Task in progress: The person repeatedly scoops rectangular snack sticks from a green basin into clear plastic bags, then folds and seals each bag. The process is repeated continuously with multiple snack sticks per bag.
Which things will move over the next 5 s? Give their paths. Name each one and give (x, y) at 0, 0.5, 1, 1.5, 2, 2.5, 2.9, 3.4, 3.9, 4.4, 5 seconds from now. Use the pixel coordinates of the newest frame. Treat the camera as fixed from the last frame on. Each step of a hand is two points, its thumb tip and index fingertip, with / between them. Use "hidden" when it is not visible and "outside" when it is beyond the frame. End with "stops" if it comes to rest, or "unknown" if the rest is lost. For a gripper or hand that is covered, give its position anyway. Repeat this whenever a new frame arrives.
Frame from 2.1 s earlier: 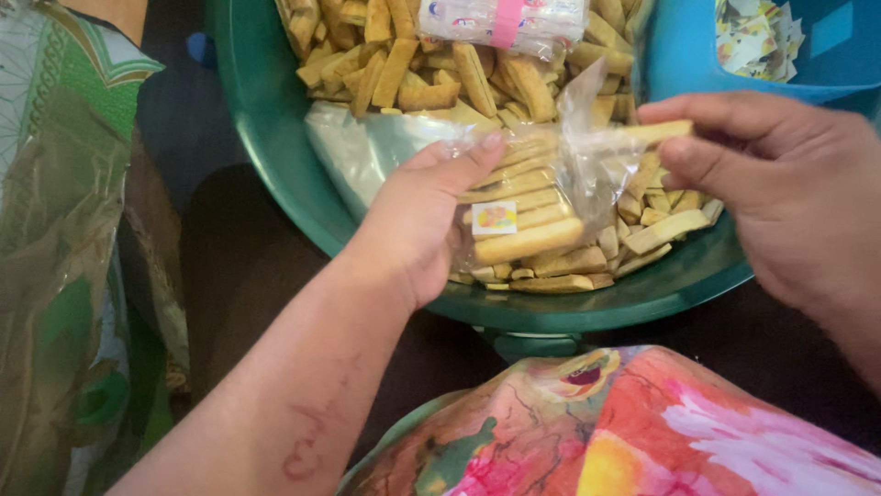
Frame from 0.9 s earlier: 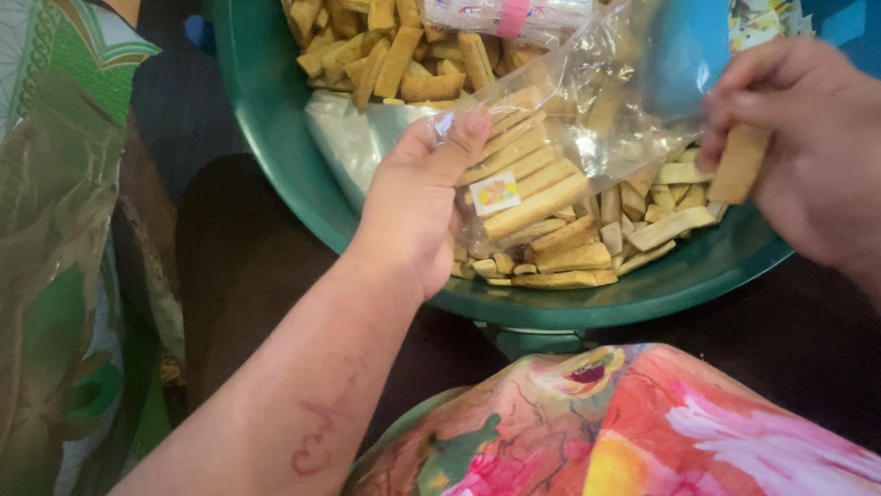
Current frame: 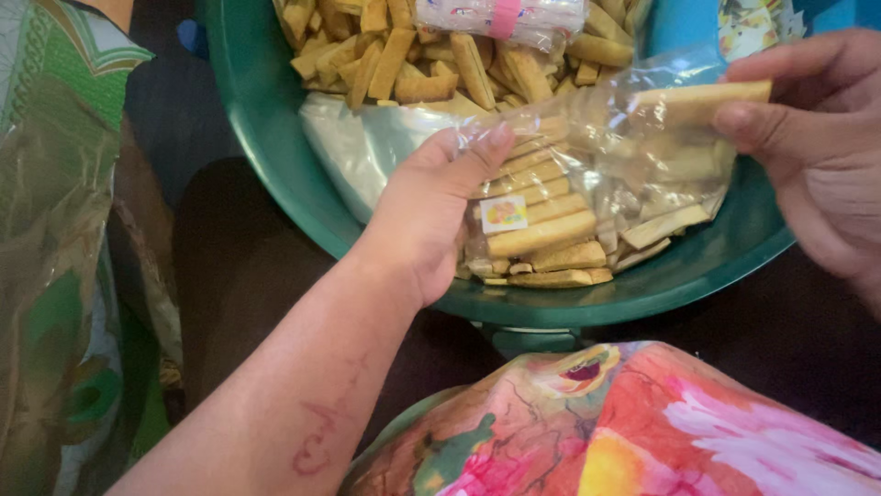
clear labeled bag of snack sticks: (548, 186) (550, 189) (546, 194) (542, 199) (539, 204) (547, 206) (545, 201) (550, 195) (549, 192) (541, 171) (530, 184)
long yellow snack stick: (702, 101) (653, 116) (638, 126) (627, 142) (610, 166) (598, 173) (580, 166) (559, 159) (545, 159) hidden hidden
left hand: (499, 130)/(507, 130) (513, 123)/(528, 130) (521, 138)/(532, 132) (523, 159)/(519, 132) (525, 170)/(514, 137) (543, 167)/(529, 141) (522, 140)/(528, 150) (553, 179)/(549, 126) (520, 165)/(534, 123) (497, 131)/(514, 126) (521, 152)/(527, 153)
right hand: (735, 114)/(757, 70) (675, 131)/(704, 95) (666, 156)/(691, 124) (654, 170)/(673, 138) (638, 188)/(644, 159) (629, 202)/(605, 155) (613, 197)/(647, 168) (612, 177)/(624, 142) (622, 171)/(631, 149) (621, 168)/(625, 139) (603, 202)/(565, 163)

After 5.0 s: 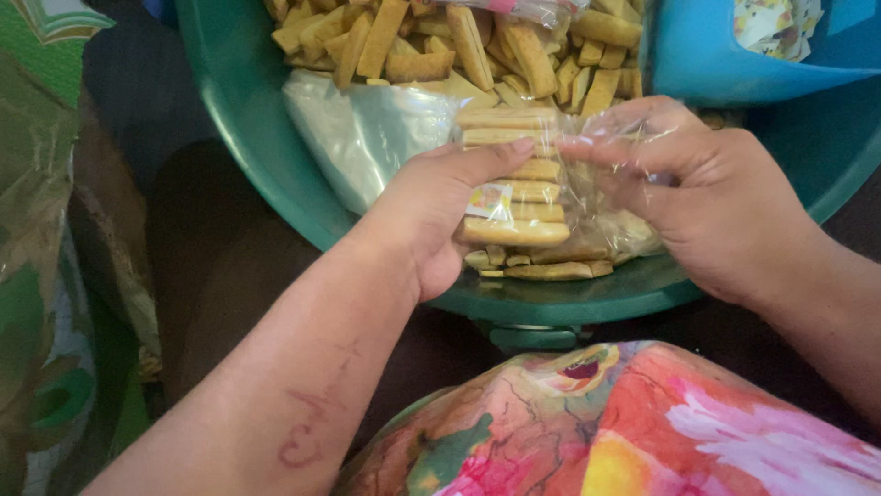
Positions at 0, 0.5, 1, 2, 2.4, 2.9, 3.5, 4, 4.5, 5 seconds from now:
clear labeled bag of snack sticks: (530, 176) (513, 172) (526, 172) (513, 176) (512, 174) (505, 167) (500, 161) (497, 158) (499, 157) (495, 146)
left hand: (522, 143)/(527, 144) (507, 134)/(509, 132) (530, 150)/(524, 130) (513, 148)/(505, 135) (525, 154)/(499, 122) (513, 143)/(501, 119) (509, 145)/(489, 117) (513, 145)/(499, 119) (505, 141)/(496, 114) (488, 127)/(465, 109)
right hand: (604, 195)/(566, 155) (581, 221)/(545, 186) (614, 178)/(580, 156) (601, 215)/(557, 183) (584, 212)/(547, 172) (580, 217)/(549, 193) (681, 127)/(656, 117) (722, 154)/(730, 136) (707, 134)/(708, 115) (725, 93)/(706, 97)

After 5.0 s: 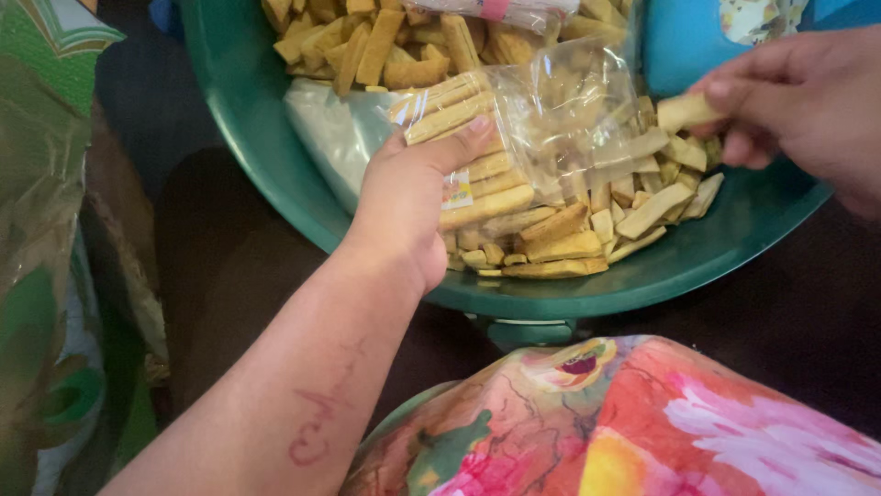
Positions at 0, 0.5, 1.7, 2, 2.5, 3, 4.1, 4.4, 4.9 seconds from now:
clear labeled bag of snack sticks: (489, 145) (489, 147) (502, 152) (506, 157) (521, 172) (527, 181) (531, 192) (540, 193) (537, 196)
pale snack stick: (691, 110) (629, 114) hidden hidden hidden hidden hidden hidden hidden
thin yellow snack stick: hidden hidden (645, 207) (658, 139) (625, 140) (616, 162) (612, 185) (601, 181) hidden
left hand: (481, 127)/(459, 109) (483, 123)/(467, 104) (501, 133)/(497, 114) (503, 141)/(495, 124) (528, 149)/(526, 129) (544, 173)/(541, 144) (561, 190)/(551, 151) (545, 177)/(539, 146) (575, 215)/(542, 133)
right hand: (718, 88)/(700, 93) (659, 107)/(631, 87) (640, 224)/(666, 157) (669, 128)/(680, 139) (642, 155)/(624, 124) (620, 179)/(610, 153) (613, 202)/(617, 180) (615, 202)/(612, 187) (619, 212)/(625, 99)

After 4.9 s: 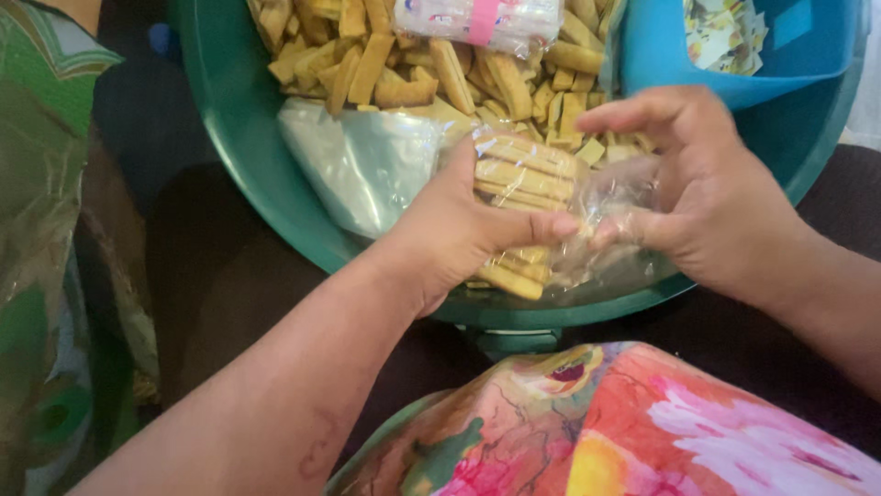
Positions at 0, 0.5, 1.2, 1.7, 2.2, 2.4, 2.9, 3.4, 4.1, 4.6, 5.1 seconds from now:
clear labeled bag of snack sticks: (534, 211) (536, 218) (543, 220) (526, 194) (549, 216) (548, 211) (548, 213) (550, 211) (556, 210) (553, 209) (537, 190)
left hand: (571, 229)/(538, 150) (571, 251)/(551, 154) (581, 255)/(547, 156) (538, 145)/(482, 98) (605, 267)/(554, 163) (609, 260)/(568, 162) (612, 241)/(571, 169) (609, 228)/(581, 157) (606, 222)/(566, 149) (594, 233)/(552, 154) (533, 178)/(532, 154)
right hand: (613, 227)/(617, 119) (601, 241)/(553, 159) (610, 235)/(564, 160) (570, 226)/(548, 129) (535, 238)/(522, 153) (534, 234)/(523, 138) (540, 229)/(515, 148) (541, 222)/(519, 155) (543, 223)/(520, 155) (542, 223)/(511, 145) (603, 170)/(609, 171)

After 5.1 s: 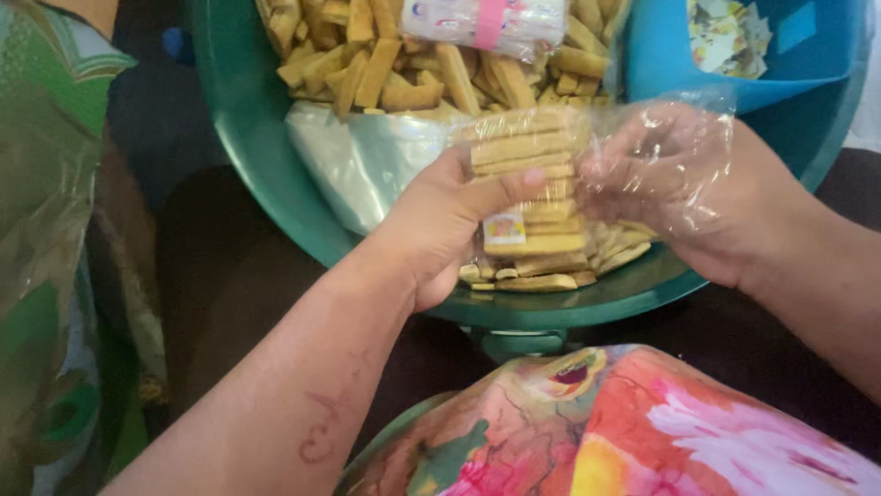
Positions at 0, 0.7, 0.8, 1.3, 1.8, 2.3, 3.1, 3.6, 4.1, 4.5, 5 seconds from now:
clear labeled bag of snack sticks: (540, 186) (836, 134) hidden hidden hidden hidden hidden hidden hidden hidden hidden
empty clear plastic bag: hidden (503, 145) (503, 145) (503, 145) (503, 145) (540, 95) (565, 195) (580, 212) (588, 199) (599, 274) (593, 271)
left hand: (535, 174)/(534, 151) (534, 187)/(527, 191) (538, 202)/(530, 199) (516, 224)/(538, 207) (523, 226)/(545, 211) (539, 129)/(534, 110) (535, 222)/(528, 182) (532, 232)/(537, 211) (523, 214)/(536, 212) (519, 220)/(539, 223) (508, 223)/(525, 229)
right hand: (605, 166)/(612, 168) (677, 159)/(659, 164) (696, 144)/(678, 148) (732, 99)/(727, 75) (620, 154)/(616, 63) (554, 273)/(517, 220) (625, 174)/(617, 137) (588, 100)/(598, 21) (567, 48)/outside (573, 45)/(576, 4) (585, 35)/(587, 6)

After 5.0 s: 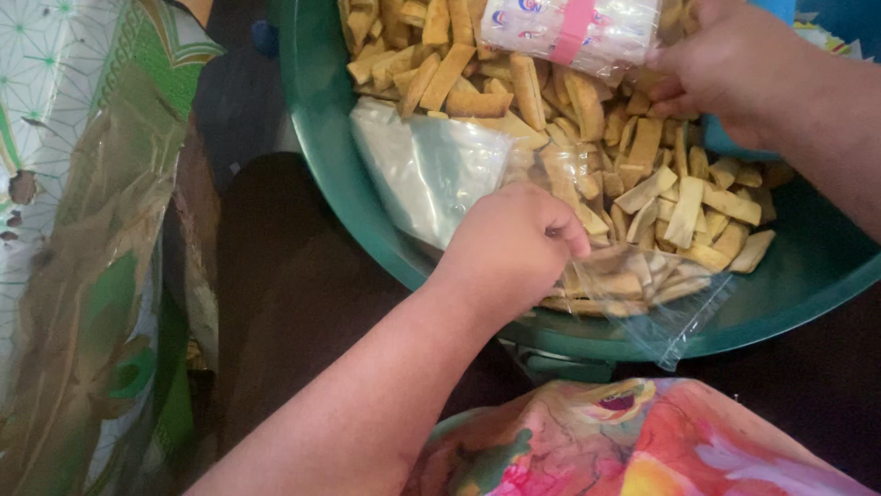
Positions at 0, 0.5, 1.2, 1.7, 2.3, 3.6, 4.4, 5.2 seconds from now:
empty clear plastic bag: (647, 296) (650, 300) (634, 295) (614, 266) (684, 174) (674, 199) (611, 130) (597, 143)
empty clear plastic bag: hidden hidden (669, 88) (596, 165) (407, 136) (414, 120) stops
left hand: (560, 240)/(576, 248) (559, 243)/(577, 250) (541, 216)/(557, 226) (587, 204)/(593, 188) (540, 143)/(507, 75) (558, 132)/(592, 154) (609, 165)/(602, 167) (535, 100)/(592, 111)
right hand: (648, 58)/(652, 29) (689, 53)/(665, 58) (631, 189)/(607, 156) (612, 271)/(634, 133) (708, 176)/(689, 141) (701, 91)/(661, 133) (632, 234)/(593, 115) (622, 286)/(553, 180)

